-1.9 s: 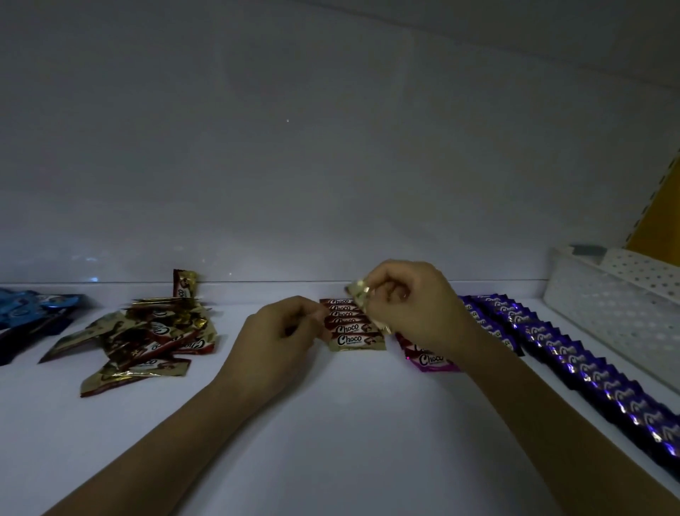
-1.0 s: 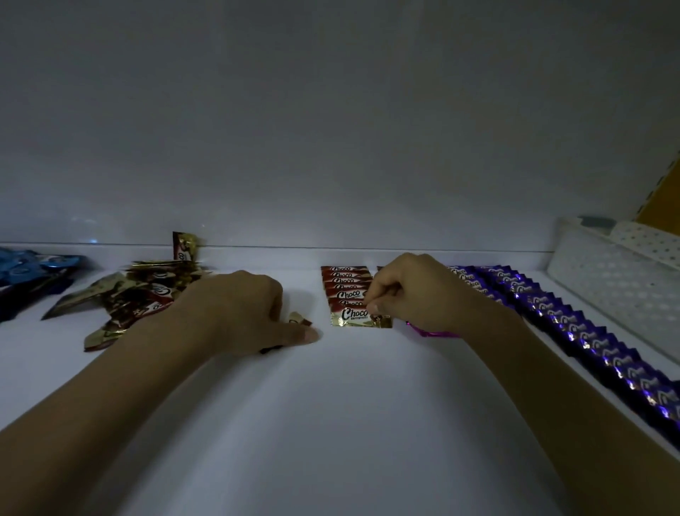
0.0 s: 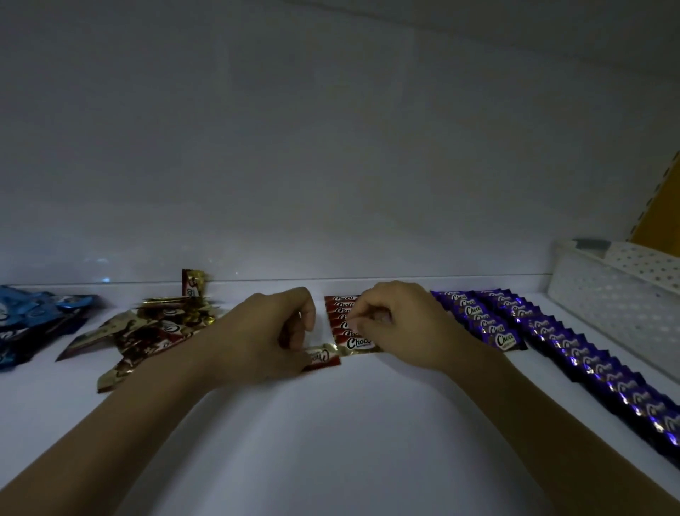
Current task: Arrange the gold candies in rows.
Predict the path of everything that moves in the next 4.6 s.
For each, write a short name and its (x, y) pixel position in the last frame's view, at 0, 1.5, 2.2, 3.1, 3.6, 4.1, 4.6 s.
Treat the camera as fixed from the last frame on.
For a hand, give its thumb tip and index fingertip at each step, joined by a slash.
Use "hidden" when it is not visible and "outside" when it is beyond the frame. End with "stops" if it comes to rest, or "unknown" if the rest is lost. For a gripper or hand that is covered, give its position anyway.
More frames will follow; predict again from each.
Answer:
bunch of gold candies: (154, 328) (154, 328) (154, 328) (175, 296) (150, 247) (285, 326) (270, 354)
gold Choco candy: (317, 359) (370, 354) hidden (376, 358) (376, 358) hidden hidden
left hand: (306, 359)/(309, 334) (298, 299)/(292, 277) (259, 354)/(231, 272) (198, 275)/(191, 263) (154, 205)/(157, 207) (298, 282)/(301, 288) (309, 312)/(303, 316)
right hand: (350, 317)/(343, 318) (351, 344)/(353, 340) (295, 338)/(287, 303) (246, 373)/(242, 343) (243, 356)/(241, 342) (301, 301)/(296, 303) (309, 305)/(311, 309)

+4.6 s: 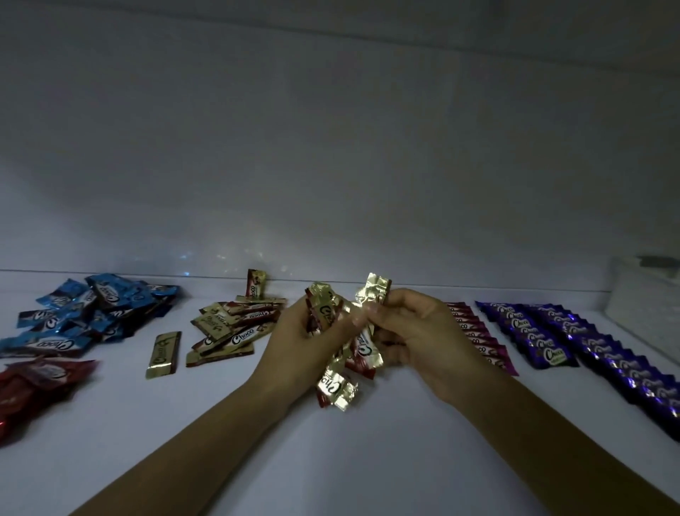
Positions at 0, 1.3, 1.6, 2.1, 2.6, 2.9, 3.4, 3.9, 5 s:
bunch of gold candies: (333, 346) (327, 338) (331, 341) (351, 358) (344, 351) (340, 341) (339, 346) (344, 349) (341, 354)
gold Choco candy: (369, 314) (426, 362) (424, 369) (423, 365) (423, 365) (423, 365) hidden hidden hidden
gold Choco candy: hidden hidden hidden (370, 318) (405, 297) (415, 328) (425, 378) (419, 378) (419, 378)
gold Choco candy: hidden hidden hidden hidden hidden hidden hidden (371, 341) (454, 405)
left hand: (363, 314)/(355, 317) (341, 310)/(337, 313) (343, 312)/(338, 316) (369, 327)/(369, 328) (358, 320)/(358, 329) (352, 311)/(353, 321) (348, 313)/(350, 324) (356, 313)/(360, 323) (356, 319)/(356, 324)
right hand: (362, 307)/(363, 311) (418, 356)/(416, 350) (409, 366)/(408, 356) (372, 323)/(369, 321) (407, 275)/(396, 291) (416, 322)/(413, 320) (416, 368)/(411, 367) (368, 342)/(373, 336) (452, 400)/(435, 364)

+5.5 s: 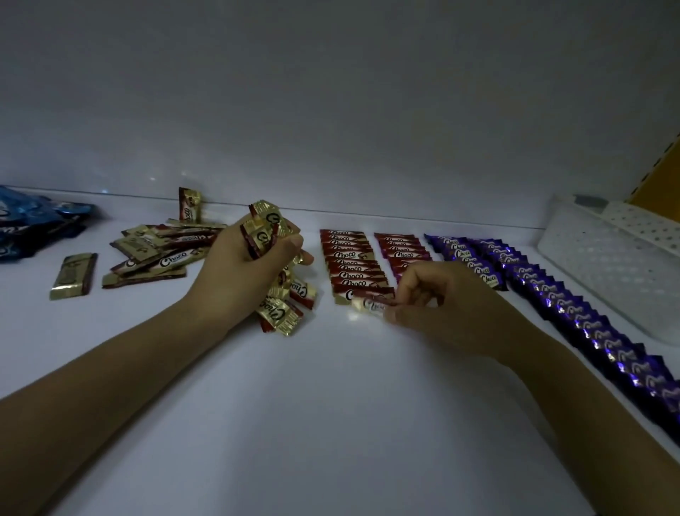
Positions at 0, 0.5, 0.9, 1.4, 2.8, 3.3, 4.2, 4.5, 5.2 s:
bunch of gold candies: (278, 266) (277, 264) (277, 263) (303, 256) (291, 267) (287, 268) (300, 255) (306, 260) (293, 258)
gold Choco candy: (375, 306) (363, 319) (365, 302) hidden (364, 301) hidden hidden hidden hidden
gold Choco candy: hidden hidden hidden (333, 281) (368, 346) (367, 313) hidden hidden (362, 313)
gold Choco candy: hidden hidden hidden hidden hidden hidden hidden (322, 315) (354, 266)
left hand: (296, 233)/(298, 238) (296, 230)/(298, 237) (295, 229)/(297, 236) (325, 217)/(325, 228) (312, 229)/(316, 248) (308, 230)/(314, 241) (325, 219)/(318, 229) (332, 225)/(324, 241) (313, 219)/(309, 243)
right hand: (382, 315)/(395, 307) (364, 325)/(369, 315) (367, 298)/(365, 281) (330, 287)/(329, 285) (362, 349)/(371, 337) (365, 301)/(364, 291) (337, 310)/(334, 314) (332, 301)/(324, 306) (379, 255)/(371, 265)

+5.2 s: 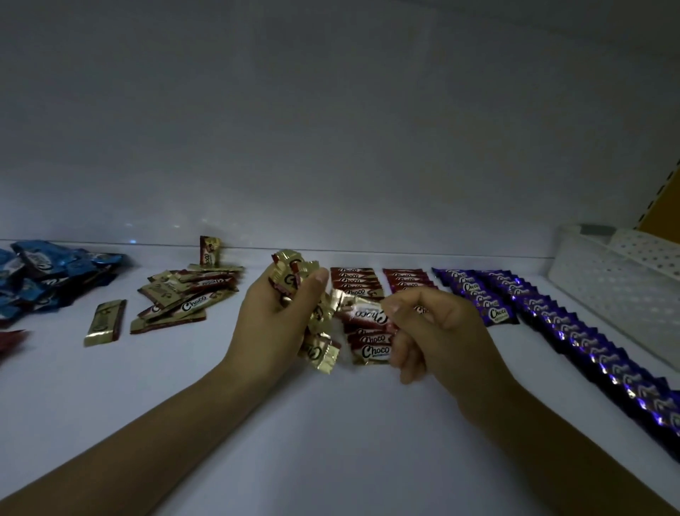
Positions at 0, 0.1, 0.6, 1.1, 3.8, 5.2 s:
gold Choco candy: (363, 312) (361, 311) (368, 353) (369, 404) (378, 366) (378, 366)
gold Choco candy: hidden hidden hidden hidden (365, 491) (389, 380)
left hand: (323, 269)/(320, 292) (312, 265)/(313, 288) (310, 265)/(308, 287) (308, 271)/(306, 291) (327, 273)/(311, 283) (332, 279)/(326, 291)
right hand: (386, 300)/(379, 310) (388, 298)/(382, 305) (375, 365)/(350, 340) (366, 418)/(363, 394) (361, 492)/(373, 485) (391, 367)/(380, 364)

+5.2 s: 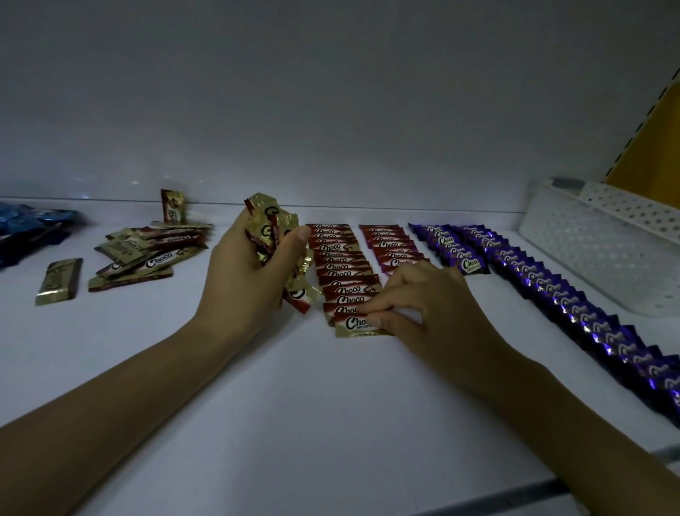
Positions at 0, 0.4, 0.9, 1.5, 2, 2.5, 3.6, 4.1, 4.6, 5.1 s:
bunch of gold candies: (279, 247) (279, 248) (279, 247) (299, 242) (331, 257) (296, 234) (281, 233) (289, 238) stops
gold Choco candy: hidden hidden hidden (346, 273) (372, 280) (384, 268) (359, 337) (360, 334) (361, 338) (366, 343)
left hand: (304, 224)/(298, 237) (304, 222)/(297, 233) (304, 223)/(297, 234) (325, 235)/(325, 218) (362, 261)/(372, 237) (316, 233)/(327, 222) (298, 230)/(305, 220) (310, 234)/(316, 224) stops
right hand: (366, 311)/(355, 311) (366, 329)/(353, 314) (348, 317)/(349, 298) (352, 282)/(363, 296) (367, 286)/(378, 276) (397, 277)/(382, 260) (380, 330)/(372, 317) (374, 324)/(366, 295) (365, 341)/(359, 307) (358, 349)/(356, 317)

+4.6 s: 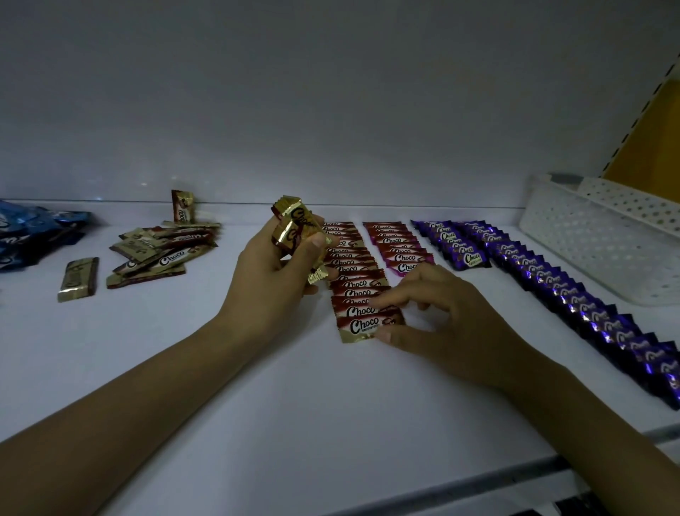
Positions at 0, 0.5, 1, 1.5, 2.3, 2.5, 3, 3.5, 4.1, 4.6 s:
bunch of gold candies: (300, 232) (301, 233) (314, 240) (343, 269) (300, 230) (303, 234) (302, 232) (346, 258) (304, 225) (287, 221)
gold Choco candy: hidden hidden hidden (386, 250) (359, 350) (359, 349) (379, 335) (375, 335) (375, 335) hidden
gold Choco candy: hidden hidden hidden hidden hidden hidden hidden (387, 264) (401, 307) (384, 345)
left hand: (321, 228)/(327, 218) (323, 230)/(330, 220) (326, 236)/(349, 216) (364, 260)/(385, 244) (302, 219)/(324, 210) (305, 224)/(329, 215) (304, 226)/(328, 214) (373, 258)/(385, 207) (321, 216)/(335, 191) (297, 215)/(319, 201)
right hand: (373, 331)/(366, 299) (366, 339)/(363, 309) (373, 296)/(374, 277) (402, 272)/(389, 285) (357, 378)/(363, 355) (363, 368)/(361, 338) (385, 348)/(382, 318) (408, 284)/(405, 263) (392, 323)/(411, 319) (384, 355)/(383, 347)

